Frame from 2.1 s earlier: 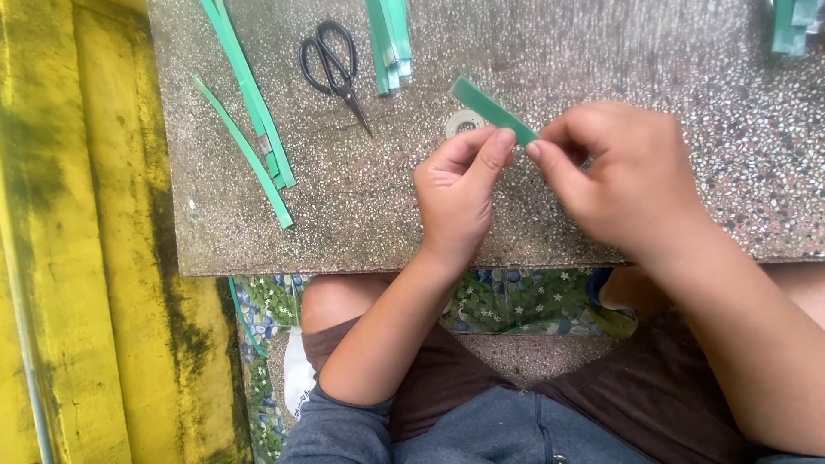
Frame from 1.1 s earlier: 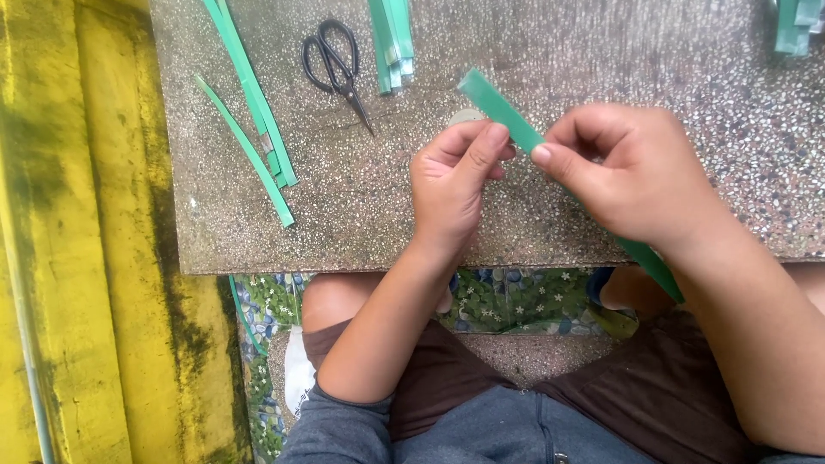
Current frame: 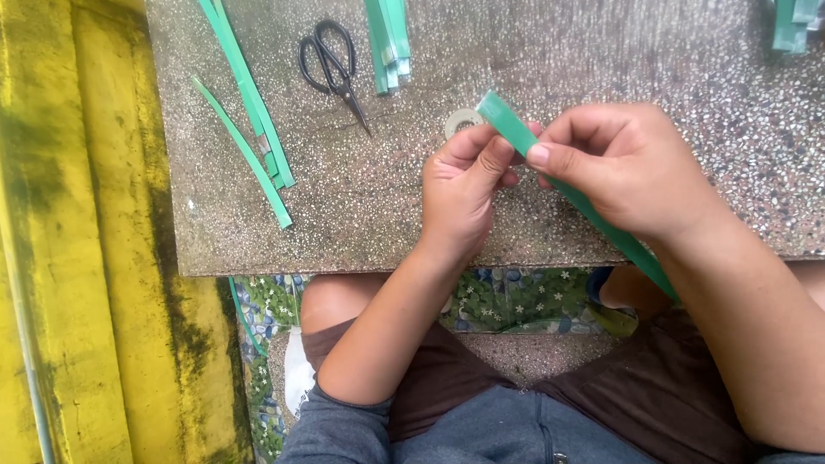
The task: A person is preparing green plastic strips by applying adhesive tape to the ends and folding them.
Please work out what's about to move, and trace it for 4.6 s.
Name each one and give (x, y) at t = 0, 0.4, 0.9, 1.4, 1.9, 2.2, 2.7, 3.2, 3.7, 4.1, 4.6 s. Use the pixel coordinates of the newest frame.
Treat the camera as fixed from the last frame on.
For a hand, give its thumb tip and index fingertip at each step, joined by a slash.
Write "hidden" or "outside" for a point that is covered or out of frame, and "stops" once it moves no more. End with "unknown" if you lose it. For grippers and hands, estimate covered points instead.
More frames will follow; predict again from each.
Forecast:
green plastic strip: (576, 197) (515, 125) (509, 130) (509, 131) (546, 33) (585, 48) (588, 51) (545, 52) (534, 58) (531, 52) (539, 55)
left hand: (509, 140)/(521, 128) (503, 138)/(512, 135) (482, 127)/(482, 115) (486, 127)/(484, 127) (473, 134)/(457, 138) (518, 149)/(512, 148) (524, 149)/(533, 139) (540, 162)/(552, 157) (537, 165)/(539, 162) (535, 152)/(532, 141) (525, 151)/(540, 146)
right hand: (528, 154)/(542, 171) (531, 146)/(542, 157) (526, 152)/(536, 156) (527, 155)/(537, 161) (621, 104)/(617, 128) (537, 135)/(538, 126) (564, 126)/(566, 133) (548, 146)/(546, 144) (545, 153)/(552, 147) (545, 141)/(551, 139) (542, 141)/(543, 137)

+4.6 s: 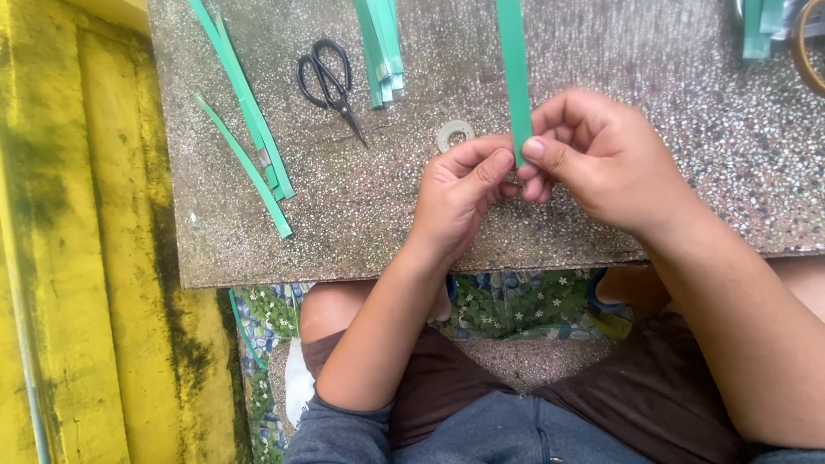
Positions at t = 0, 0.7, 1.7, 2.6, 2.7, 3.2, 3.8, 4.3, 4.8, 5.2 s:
green plastic strip: (516, 71) (502, 75) (488, 72) (498, 77) (491, 76) (450, 80) (382, 79) (381, 85) (386, 88) (398, 82)
left hand: (506, 159)/(520, 154) (503, 157)/(518, 163) (497, 153)/(499, 157) (494, 148)/(503, 138) (494, 150)/(501, 138) (493, 149)/(489, 158) (481, 146)/(478, 153) (474, 144)/(470, 155) (471, 143)/(467, 156) (487, 148)/(483, 154)
right hand: (522, 149)/(523, 146) (516, 152)/(518, 150) (517, 152)/(519, 153) (517, 151)/(516, 153) (515, 152)/(516, 155) (512, 162)/(511, 154) (501, 153)/(505, 146) (488, 159)/(497, 145) (497, 161)/(498, 137) (502, 155)/(500, 150)

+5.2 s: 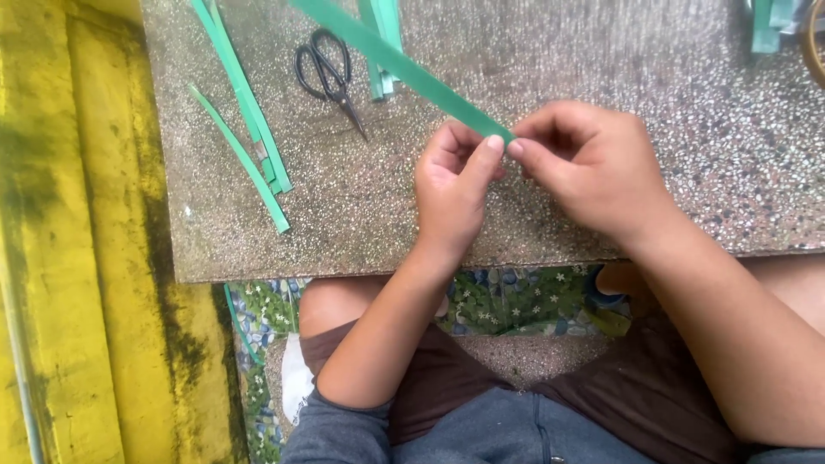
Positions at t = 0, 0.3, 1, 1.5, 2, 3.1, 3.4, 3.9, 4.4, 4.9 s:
green plastic strip: (406, 71) (474, 66) (448, 70) (447, 67) (444, 68) (458, 72) (437, 70) (470, 64) (461, 70) (438, 74)
left hand: (496, 140)/(492, 146) (499, 146)/(506, 136) (505, 151)/(501, 157) (503, 148)/(501, 154) (496, 141)/(499, 155) (496, 143)/(498, 149) (500, 135)/(493, 156) (489, 138)/(499, 130) (485, 136)/(483, 126) (487, 127)/(478, 143)
right hand: (511, 147)/(509, 142) (520, 143)/(518, 144) (514, 145)/(520, 154) (514, 144)/(522, 150) (514, 146)/(522, 154) (517, 148)/(527, 158) (516, 152)/(530, 163) (520, 148)/(525, 158) (514, 158)/(524, 171) (512, 158)/(524, 166)

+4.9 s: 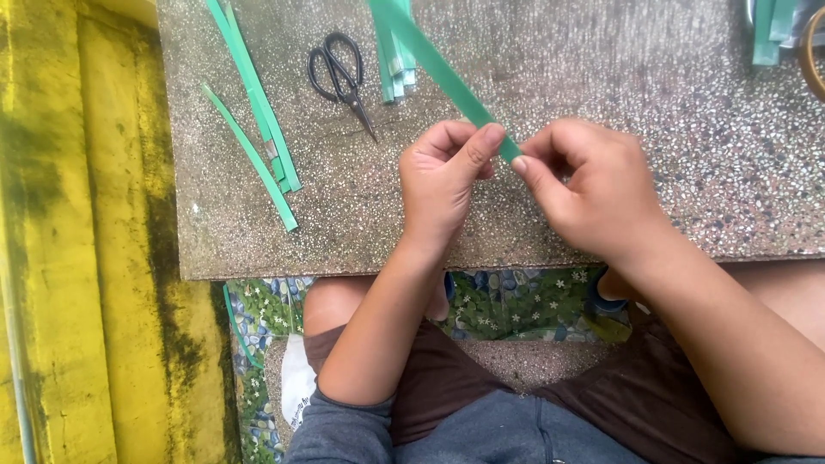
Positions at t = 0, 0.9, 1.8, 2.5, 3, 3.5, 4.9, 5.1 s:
green plastic strip: (449, 80) (464, 85) (476, 79) (463, 83) (445, 86) (472, 97) (487, 96) (483, 100)
left hand: (496, 132)/(486, 147) (483, 143)/(485, 130) (499, 143)/(508, 140) (501, 145)/(505, 149) (498, 141)/(505, 140) (490, 143)/(503, 136) (499, 140)/(509, 148) (500, 141)/(508, 148)
right hand: (518, 162)/(530, 171) (518, 169)/(526, 180) (525, 150)/(525, 169) (525, 156)/(534, 186) (533, 159)/(545, 182) (522, 164)/(520, 185) (525, 147)/(523, 186) (527, 147)/(526, 190)

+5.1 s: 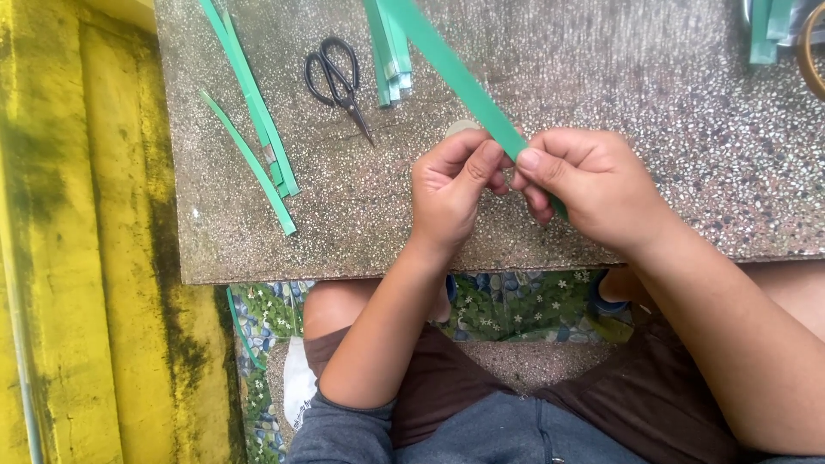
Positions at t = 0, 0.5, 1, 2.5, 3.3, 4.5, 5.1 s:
green plastic strip: (480, 103) (457, 100) (484, 102) (460, 103) (487, 110) (489, 119) (485, 119)
left hand: (498, 144)/(506, 151) (499, 142)/(499, 155) (504, 143)/(507, 143) (493, 142)/(495, 146) (498, 144)/(505, 145) (487, 139)/(493, 137) (485, 135)/(486, 136)

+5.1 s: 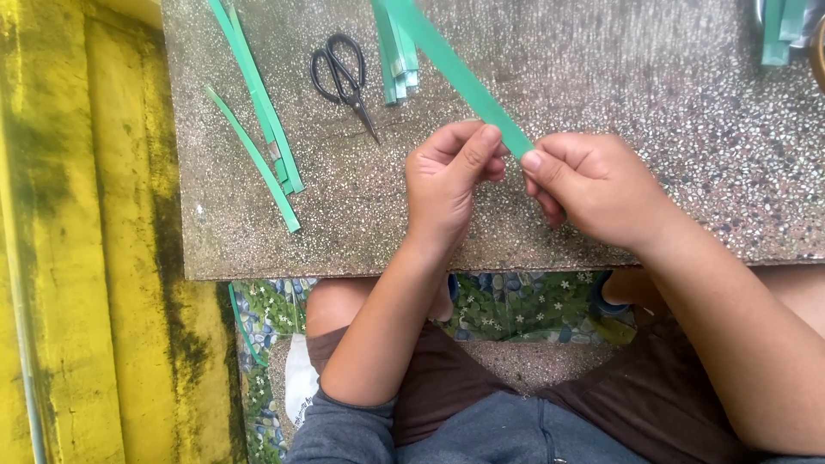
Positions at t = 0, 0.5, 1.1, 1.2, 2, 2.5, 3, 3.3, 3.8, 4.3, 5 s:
green plastic strip: (491, 113) (486, 114) (508, 123) (508, 124) (514, 124) (507, 128) (506, 128) (486, 120) (524, 130) stops
left hand: (491, 129)/(492, 131) (509, 129)/(505, 146) (505, 135)/(508, 137) (505, 135)/(506, 138) (492, 127)/(504, 135) (491, 134)/(494, 129) (487, 128)/(489, 128) (491, 125)/(489, 133) (498, 130)/(508, 135) (497, 131)/(506, 136) (490, 128)/(501, 135)

